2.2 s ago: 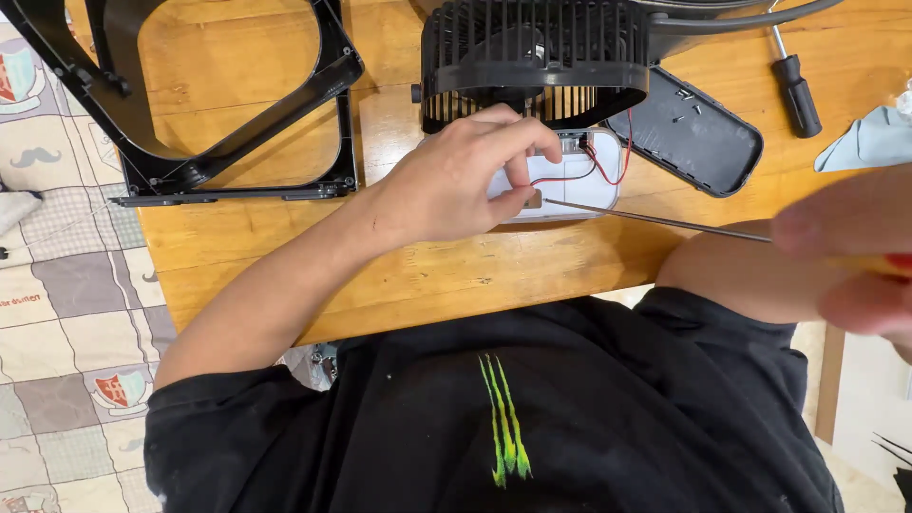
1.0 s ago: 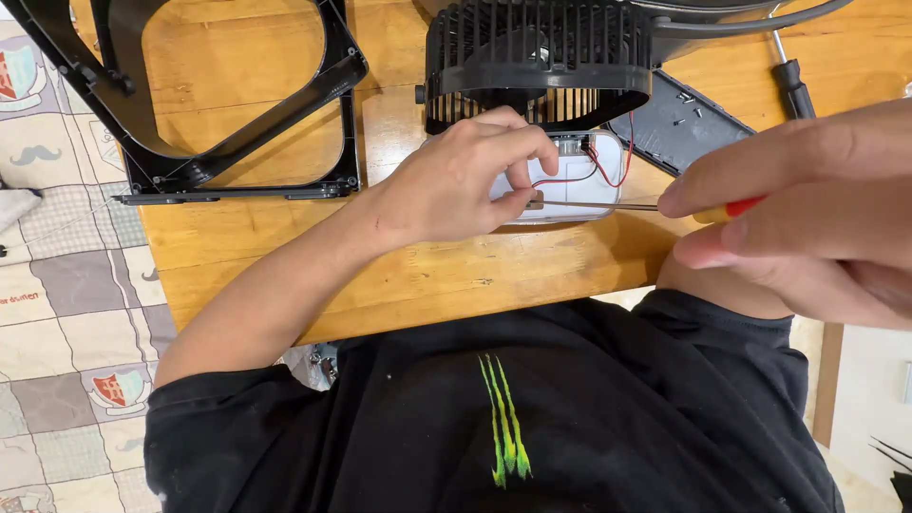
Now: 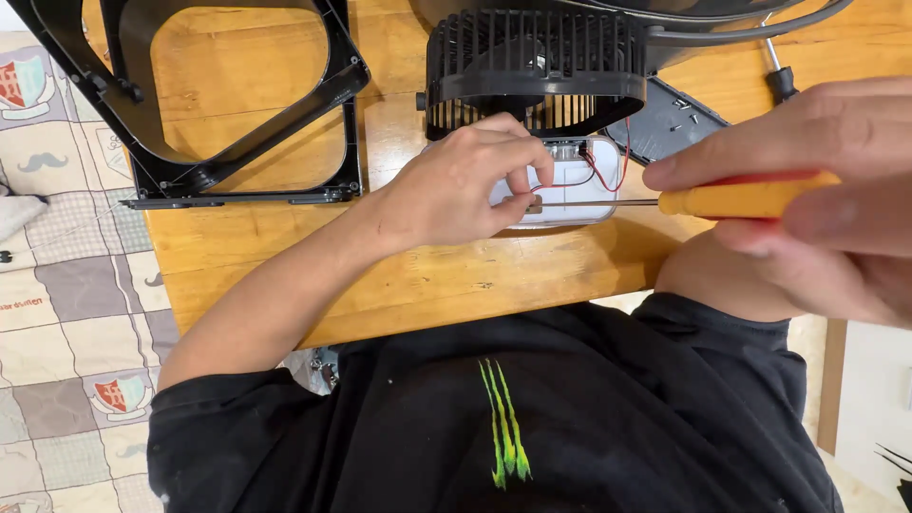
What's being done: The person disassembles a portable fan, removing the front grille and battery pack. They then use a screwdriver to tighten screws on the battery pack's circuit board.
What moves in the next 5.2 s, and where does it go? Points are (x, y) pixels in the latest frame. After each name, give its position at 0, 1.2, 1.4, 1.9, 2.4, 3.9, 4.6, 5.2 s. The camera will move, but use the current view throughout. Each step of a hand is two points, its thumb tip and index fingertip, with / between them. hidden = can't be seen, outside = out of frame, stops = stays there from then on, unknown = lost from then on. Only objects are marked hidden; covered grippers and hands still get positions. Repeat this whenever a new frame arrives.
yellow and red long screwdriver: (691, 201) (689, 219) (692, 230) (688, 233) (680, 233) (685, 249) (684, 242) (681, 240)
right hand: (734, 240)/(666, 173) (718, 262)/(718, 207) (737, 247)/(756, 211) (803, 269)/(808, 271) (821, 285)/(787, 277) (812, 274)/(675, 225) (726, 285)/(815, 287) (748, 300)/(786, 291)

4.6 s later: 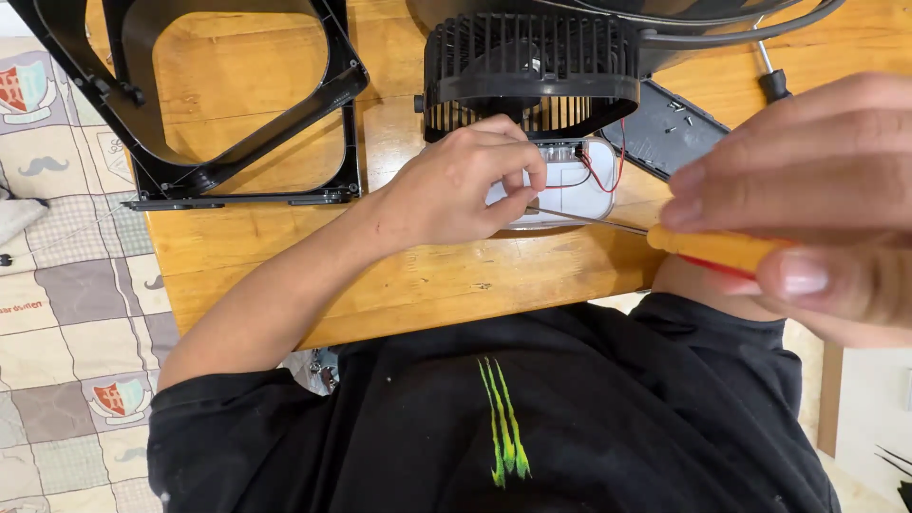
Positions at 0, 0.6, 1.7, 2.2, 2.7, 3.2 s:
left hand: (532, 193)/(532, 195) (530, 192)/(532, 196) (530, 184)/(537, 184) (531, 186)/(545, 184) (533, 187)/(556, 184) (535, 193)/(552, 189)
right hand: (717, 283)/(800, 282) (740, 298)/(774, 287) (799, 273)/(797, 278) (813, 273)/(713, 239) (787, 275)/(676, 220) (777, 323)/(730, 278)

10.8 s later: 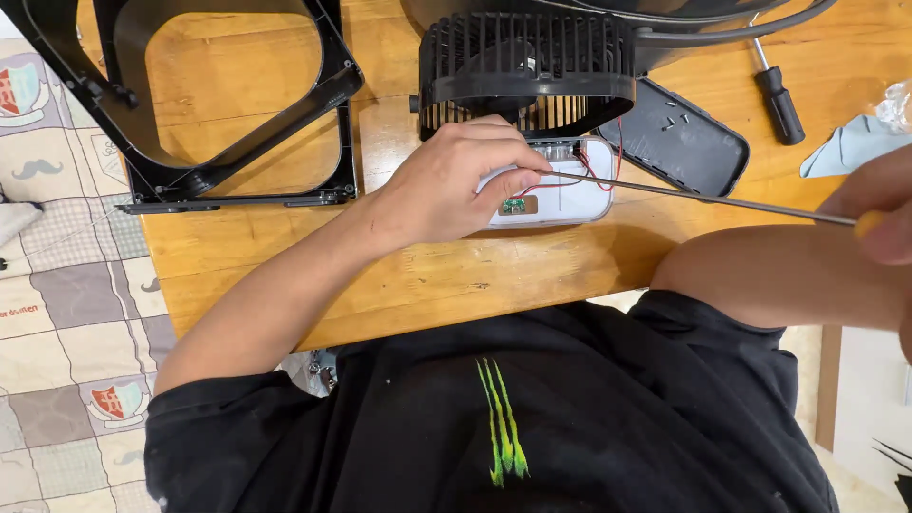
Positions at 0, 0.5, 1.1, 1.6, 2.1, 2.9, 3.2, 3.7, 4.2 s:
yellow and red long screwdriver: (727, 201) (720, 196) (711, 182) (720, 147) (727, 145) (727, 149) (724, 153) (703, 164) (677, 171)
left hand: (537, 174)/(544, 175) (538, 172)/(555, 168) (540, 172)/(559, 168) (538, 175)/(560, 163) (539, 174)/(559, 167) (538, 176)/(558, 167) (553, 197)/(560, 172) (551, 202)/(551, 200) (547, 206)/(544, 203)
right hand: (873, 236)/(816, 219) (857, 224)/(812, 222) (855, 204)/(812, 195) (893, 118)/(839, 114) (906, 129)/(827, 107) (865, 140)/(804, 125) (846, 153)/(783, 136) (787, 166)/(817, 162) (721, 186)/(781, 191)

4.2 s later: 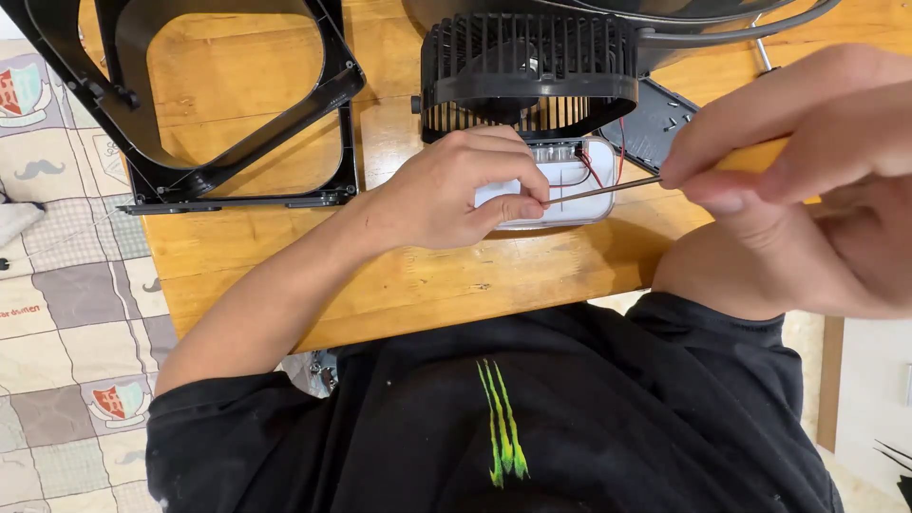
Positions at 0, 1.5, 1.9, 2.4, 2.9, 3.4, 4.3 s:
yellow and red long screwdriver: (673, 177) (646, 191) (657, 187) (654, 196) (657, 195) (660, 194) (648, 196)
right hand: (717, 192)/(777, 197) (666, 222)/(668, 192) (761, 213)/(736, 185) (716, 236)/(721, 191) (755, 222)/(737, 213) (722, 227)/(715, 216) (704, 230)/(694, 189)

